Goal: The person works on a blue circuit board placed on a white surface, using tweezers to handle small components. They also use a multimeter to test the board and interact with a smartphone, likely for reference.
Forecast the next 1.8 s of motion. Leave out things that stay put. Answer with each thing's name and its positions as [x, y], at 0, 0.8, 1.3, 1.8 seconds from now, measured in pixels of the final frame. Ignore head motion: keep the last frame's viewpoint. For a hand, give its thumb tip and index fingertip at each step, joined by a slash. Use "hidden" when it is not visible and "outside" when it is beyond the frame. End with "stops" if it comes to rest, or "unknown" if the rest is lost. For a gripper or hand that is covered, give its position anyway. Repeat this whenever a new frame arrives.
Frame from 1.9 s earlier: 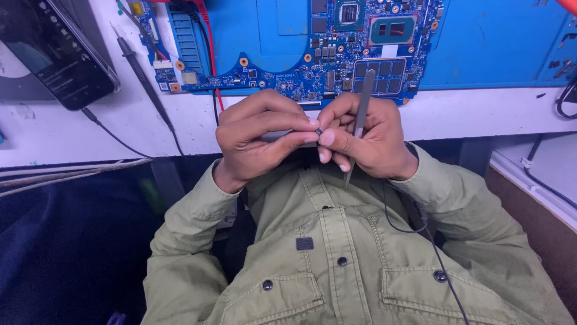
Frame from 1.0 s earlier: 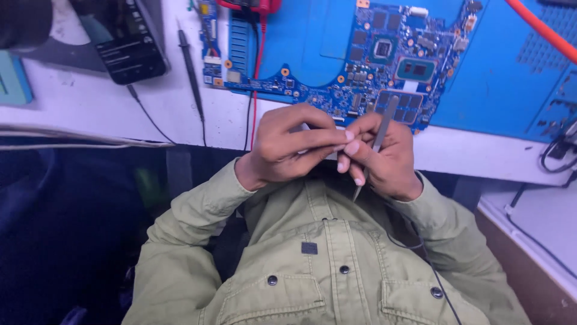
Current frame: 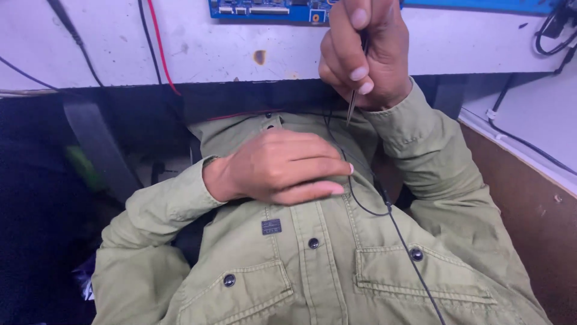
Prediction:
metal tweezers: [362, 54] [361, 40] outside outside
left hand: [341, 192]/[350, 171] [263, 227]/[277, 218] [246, 159]/[266, 146] [262, 138]/[283, 141]
right hand: outside/[359, 23] [330, 9]/[346, 18] [513, 2]/[452, 14] outside/[551, 1]

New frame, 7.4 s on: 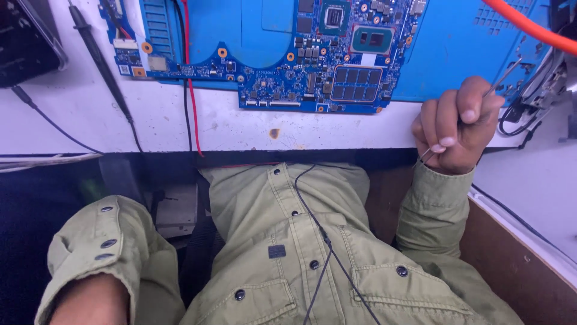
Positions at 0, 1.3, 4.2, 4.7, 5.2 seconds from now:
metal tweezers: [471, 110] [462, 126] [449, 120] [448, 123] [448, 125]
left hand: outside [40, 76]/outside unknown
right hand: [498, 99]/[466, 118] [461, 114]/[462, 115] [420, 110]/[415, 98] stops

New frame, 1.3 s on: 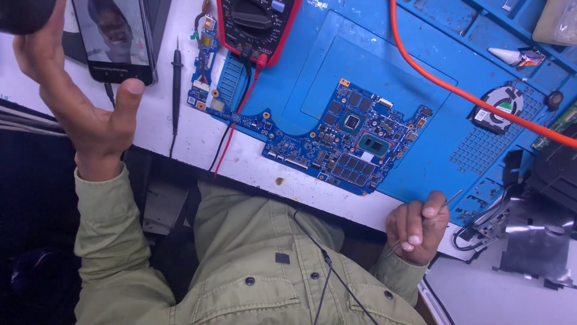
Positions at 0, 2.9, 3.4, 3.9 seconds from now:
right hand: [428, 214]/[428, 215] [398, 199]/[398, 188] stops

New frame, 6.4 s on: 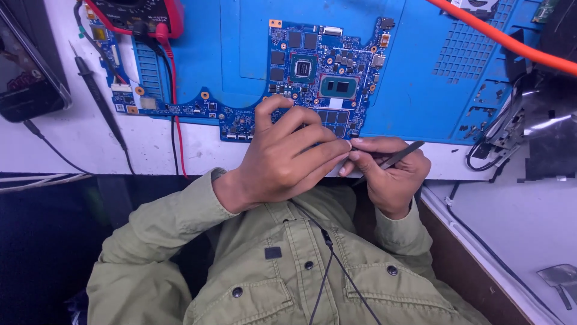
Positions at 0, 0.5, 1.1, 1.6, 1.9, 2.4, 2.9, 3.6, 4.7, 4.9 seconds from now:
metal tweezers: [387, 164] [390, 162] [385, 163] [375, 162] [379, 167] [375, 161] [388, 166] [372, 166] [367, 170] [367, 170]
tiny black chip: [352, 148] [354, 151] [347, 149] hidden hidden hidden hidden [350, 151] [348, 160] [347, 162]
left hand: [347, 151]/[344, 148] [347, 151]/[348, 148] [346, 153]/[342, 146] [349, 151]/[342, 146] [338, 158]/[341, 156] [329, 153]/[336, 156] [322, 160]/[340, 158] [347, 144]/[345, 144] [348, 159]/[344, 157] [346, 159]/[344, 157]
right hand: [352, 151]/[358, 143] [353, 154]/[359, 144] [346, 151]/[353, 143] [355, 149]/[350, 146] [360, 156]/[359, 151] [356, 145]/[357, 147] [368, 155]/[368, 169] [356, 151]/[342, 148] [349, 158]/[343, 163] [353, 159]/[342, 161]

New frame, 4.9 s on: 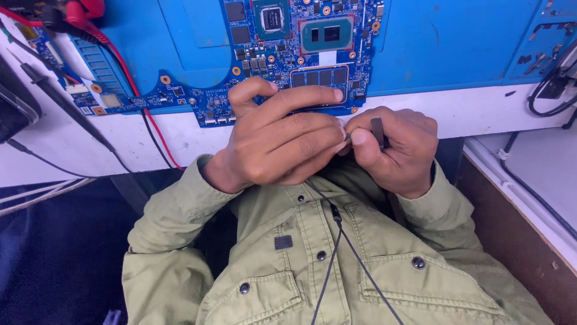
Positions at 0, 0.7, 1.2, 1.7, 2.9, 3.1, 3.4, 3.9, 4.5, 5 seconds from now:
metal tweezers: [380, 142] [381, 141] [381, 142] [380, 145] [377, 149] [374, 151] [380, 152] [382, 148] [393, 149] [392, 146]
tiny black chip: [348, 138] [348, 137] [348, 136] hidden hidden hidden hidden hidden [343, 153] [346, 151]
left hand: [336, 142]/[339, 136] [338, 139]/[335, 138] [338, 141]/[335, 136] [322, 144]/[336, 137] [328, 156]/[324, 154] [327, 162]/[323, 159] [328, 161]/[318, 164] [325, 173]/[319, 167] [338, 165]/[325, 157] [335, 162]/[327, 156]
right hand: [358, 132]/[349, 132] [358, 130]/[351, 133] [358, 132]/[351, 134] [350, 135]/[350, 132] [343, 139]/[351, 142] [342, 143]/[349, 143] [343, 149]/[348, 142] [350, 143]/[352, 142] [350, 150]/[356, 140] [353, 146]/[356, 135]

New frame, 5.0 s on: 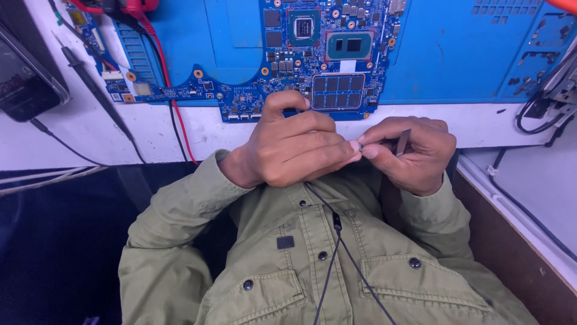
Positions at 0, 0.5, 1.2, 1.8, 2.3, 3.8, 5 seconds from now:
metal tweezers: [400, 148] [400, 153] [401, 151] [442, 118] [445, 114] [530, 114] [507, 101]
tiny black chip: [361, 148] hidden hidden hidden [409, 81] stops
left hand: [357, 152]/[348, 148] [344, 159]/[353, 154] [348, 155]/[350, 150] [341, 142]/[356, 135] [348, 141]/[355, 136] stops
right hand: [365, 146]/[367, 137] [363, 158]/[363, 148] [364, 151]/[363, 143] [415, 81]/[420, 77] [420, 84]/[421, 78] [532, 112]/[520, 100] [483, 93]/[483, 87]

